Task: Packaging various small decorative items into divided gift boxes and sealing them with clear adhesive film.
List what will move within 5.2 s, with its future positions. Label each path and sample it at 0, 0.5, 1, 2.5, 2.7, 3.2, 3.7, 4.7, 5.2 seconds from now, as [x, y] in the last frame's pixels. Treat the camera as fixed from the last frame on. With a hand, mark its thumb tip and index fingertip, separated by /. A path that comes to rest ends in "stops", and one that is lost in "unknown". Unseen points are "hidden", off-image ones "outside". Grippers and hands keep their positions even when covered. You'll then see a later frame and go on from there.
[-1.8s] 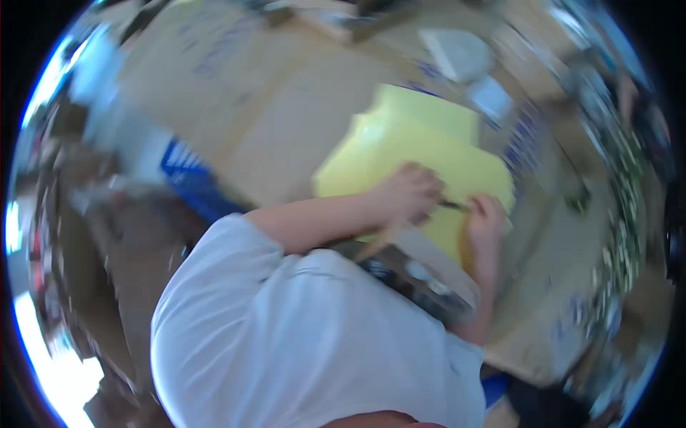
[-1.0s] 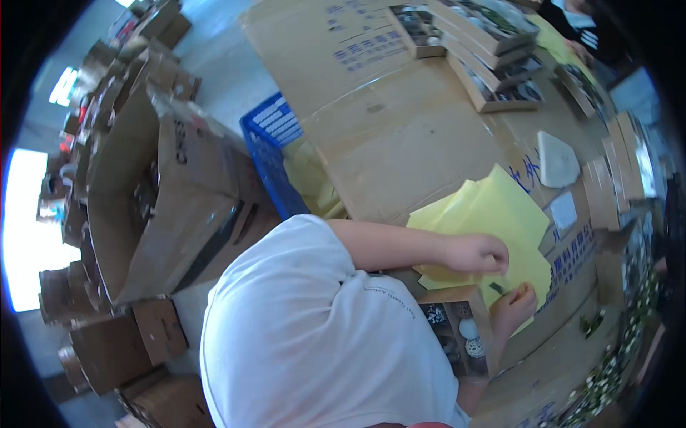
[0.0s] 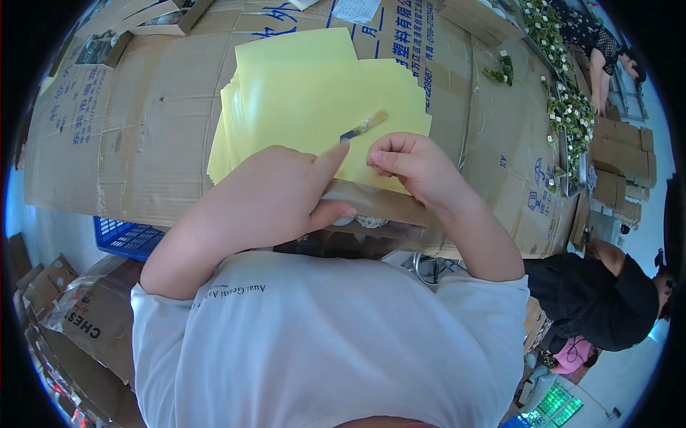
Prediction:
divided gift box with clear lid: [359, 219] [358, 221] [359, 246] [334, 213] [334, 213] [334, 213] [334, 213] [334, 213] [350, 225]
small blade with taped handle: [363, 126] [363, 126] [363, 126] [380, 120] [375, 123] [367, 111] hidden hidden [388, 121]
yellow sticker backing sheet: [322, 112] [322, 112] [322, 112] [322, 112] [322, 112] [322, 112] [320, 84] [316, 89] [315, 110]
clear round sticker: hidden hidden hidden hidden hidden hidden [357, 133] [348, 147] [337, 186]
left hand: [335, 209]/[339, 150] [330, 208]/[367, 157] [313, 271]/[338, 211] [344, 146]/[356, 122] [346, 144]/[355, 123] [347, 151]/[353, 140] [324, 121]/[345, 131] [317, 140]/[340, 152] [325, 211]/[324, 173]
right hand: [369, 158]/[362, 160] [360, 160]/[355, 164] [355, 212]/[359, 208] [383, 119]/[381, 116] [380, 123]/[376, 121] [371, 114]/[376, 112] [360, 131]/[357, 110] [353, 153]/[355, 143] [348, 179]/[350, 181]

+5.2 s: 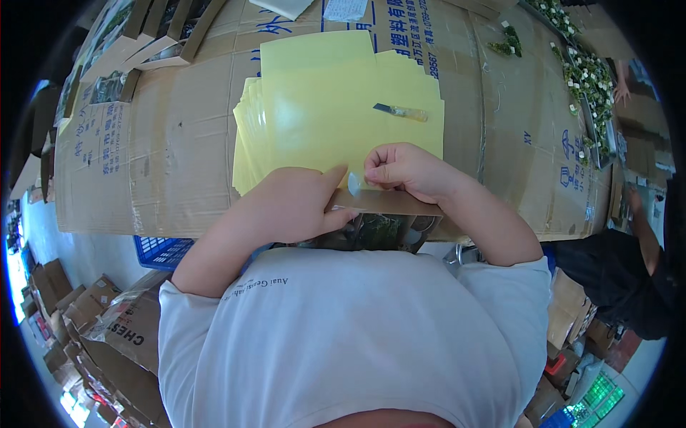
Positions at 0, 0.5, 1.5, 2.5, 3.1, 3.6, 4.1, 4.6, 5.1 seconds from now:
divided gift box with clear lid: [375, 219] [368, 229] [151, 168] [177, 59] [172, 66] stops
divided gift box with clear lid: hidden hidden hidden [626, 221] [563, 157] [521, 212] [461, 215] [325, 237] [356, 236]
small blade with taped handle: [400, 111] [400, 111] [400, 111] [400, 111] [400, 111] [400, 111] [400, 111] [400, 111] [371, 108]
left hand: [346, 207]/[342, 171] [348, 234]/[369, 212] [147, 192]/[132, 177] [145, 76]/[136, 72] [140, 197]/[128, 188] [213, 154]/[206, 133] [390, 238]/[397, 186] [262, 263]/[257, 210] [301, 250]/[302, 220]
right hand: [366, 174]/[368, 175] [359, 192]/[362, 194] [467, 164]/[468, 165] [440, 188]/[442, 190] [558, 151]/[573, 156] [528, 230]/[545, 241] [481, 229]/[498, 216] [413, 246]/[399, 197] [384, 115]/[390, 112]

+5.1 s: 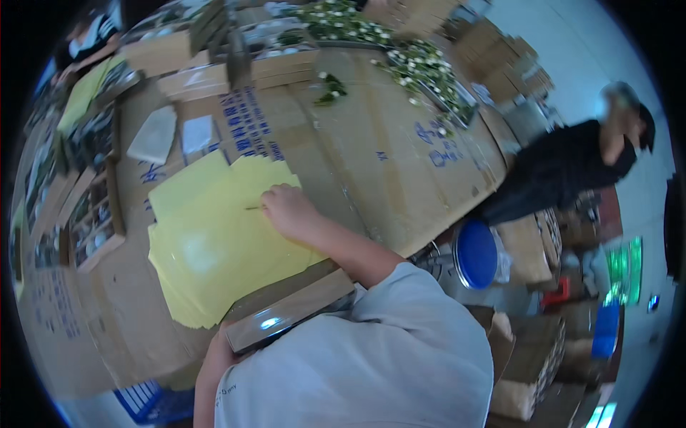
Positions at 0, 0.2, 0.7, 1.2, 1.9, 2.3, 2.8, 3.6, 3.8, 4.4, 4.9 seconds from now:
divided gift box with clear lid: [292, 314] [292, 308] [296, 297] [296, 297] [296, 297] [314, 290] [320, 288] [333, 295] [323, 303] [290, 281] [290, 281]
small blade with taped handle: [257, 208] [246, 222] [225, 250] [221, 264] [227, 252] [227, 252] [227, 252] [227, 252] [227, 252] [229, 241] [239, 235]
yellow sticker backing sheet: [214, 230] [214, 230] [214, 230] [214, 230] [198, 219] [205, 225] stops
clear round sticker: hidden hidden hidden hidden [222, 251] [288, 278] [292, 272] hidden hidden hidden hidden
left hand: [258, 348]/[246, 323] [241, 332]/[231, 312] [216, 295]/[199, 271] [221, 288]/[208, 266] [185, 269]/[213, 258] [278, 323]/[257, 301] [290, 310]/[270, 258] [298, 325]/[294, 297] [285, 337]/[275, 300] [229, 312]/[222, 303] [235, 266]/[225, 242]
right hand: [270, 208]/[273, 204] [256, 225]/[254, 222] [246, 239]/[225, 247] [238, 255]/[221, 258] [233, 247]/[219, 235] [282, 266]/[281, 267] [288, 266]/[289, 270] [297, 282]/[302, 284] [298, 295]/[299, 292] [247, 236]/[243, 229] [253, 223]/[249, 224]

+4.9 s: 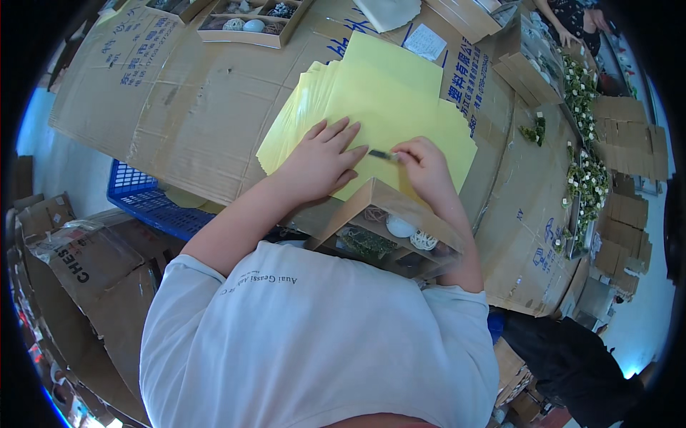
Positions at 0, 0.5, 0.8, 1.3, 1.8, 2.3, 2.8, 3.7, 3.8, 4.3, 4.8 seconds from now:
divided gift box with clear lid: [388, 233] [388, 233] [388, 233] [388, 233] [395, 244] [385, 249] [351, 249] [366, 233] stops
small blade with taped handle: [384, 155] [379, 160] [379, 153] [393, 161] [393, 161] [393, 161] [393, 161] [402, 164] [402, 165] [397, 165] [409, 168]
yellow sticker backing sheet: [377, 107] [377, 107] [373, 109] [381, 117] [381, 117] [381, 117] [381, 117] [381, 117] [381, 117] [384, 109] [373, 123]
left hand: [349, 173]/[362, 147] [348, 175]/[354, 157] [342, 143]/[349, 142] [384, 144]/[394, 132] [390, 236]/[366, 211] [384, 239]/[411, 216] [316, 269]/[331, 210] [372, 163]/[388, 149] [370, 171]/[386, 156] [375, 148]/[375, 155] [366, 181]/[374, 156]
right hand: [398, 156]/[393, 153] [393, 157]/[389, 155] [391, 154]/[392, 148] [451, 136]/[449, 133] [417, 194]/[411, 196] [401, 201]/[397, 201] [385, 188]/[387, 185] [413, 163]/[409, 159] [414, 162]/[410, 159] [412, 162]/[412, 156] [432, 160]/[431, 154]

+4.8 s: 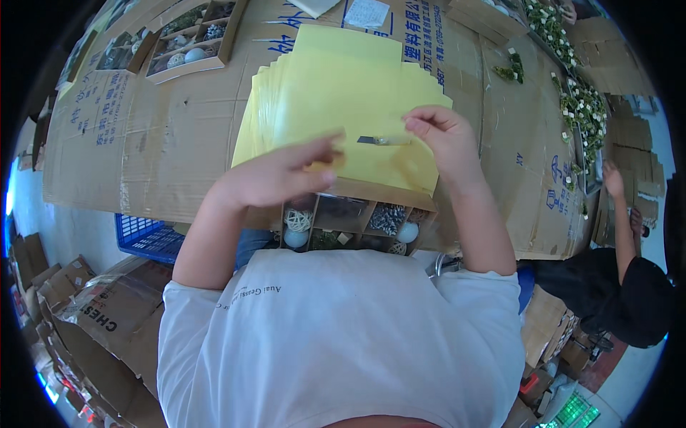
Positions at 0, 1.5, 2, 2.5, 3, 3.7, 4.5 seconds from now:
divided gift box with clear lid: [357, 219] [370, 243] [396, 226] [398, 221] [398, 221] [398, 221] [370, 222]
small blade with taped handle: [382, 140] [376, 135] [395, 153] [390, 162] [406, 128] [407, 131] [408, 135]
left hand: [333, 164]/[342, 137] [316, 263]/[328, 227] [331, 207]/[345, 201] [359, 175]/[372, 160] [326, 114]/[355, 127] [308, 113]/[345, 118] [355, 218]/[341, 195]
right hand: [403, 125]/[401, 119] [388, 143]/[394, 127] [411, 153]/[409, 149] [405, 154]/[404, 153] [402, 135]/[401, 115] [380, 125]/[375, 118] [397, 207]/[388, 160]

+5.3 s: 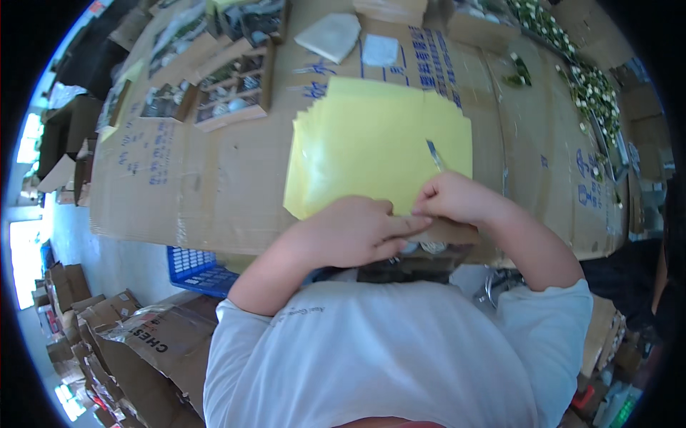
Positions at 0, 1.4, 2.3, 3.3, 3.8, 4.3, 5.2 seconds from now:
divided gift box with clear lid: [418, 246] [225, 83] stops
divided gift box with clear lid: [482, 13] [482, 13] [482, 13] outside [487, 6] [427, 184] [412, 246]
left hand: [399, 249]/[426, 221] [209, 166]/[186, 161] [261, 181]/[251, 169] [264, 181]/[265, 180] [250, 190]/[255, 188] [365, 208]/[365, 163] [337, 208]/[326, 179]
right hand: [418, 215]/[418, 217] [484, 209]/[487, 214] [484, 193]/[487, 195] [476, 30]/[473, 6] [483, 39]/[484, 20] [453, 246]/[447, 236] [440, 165]/[440, 157]

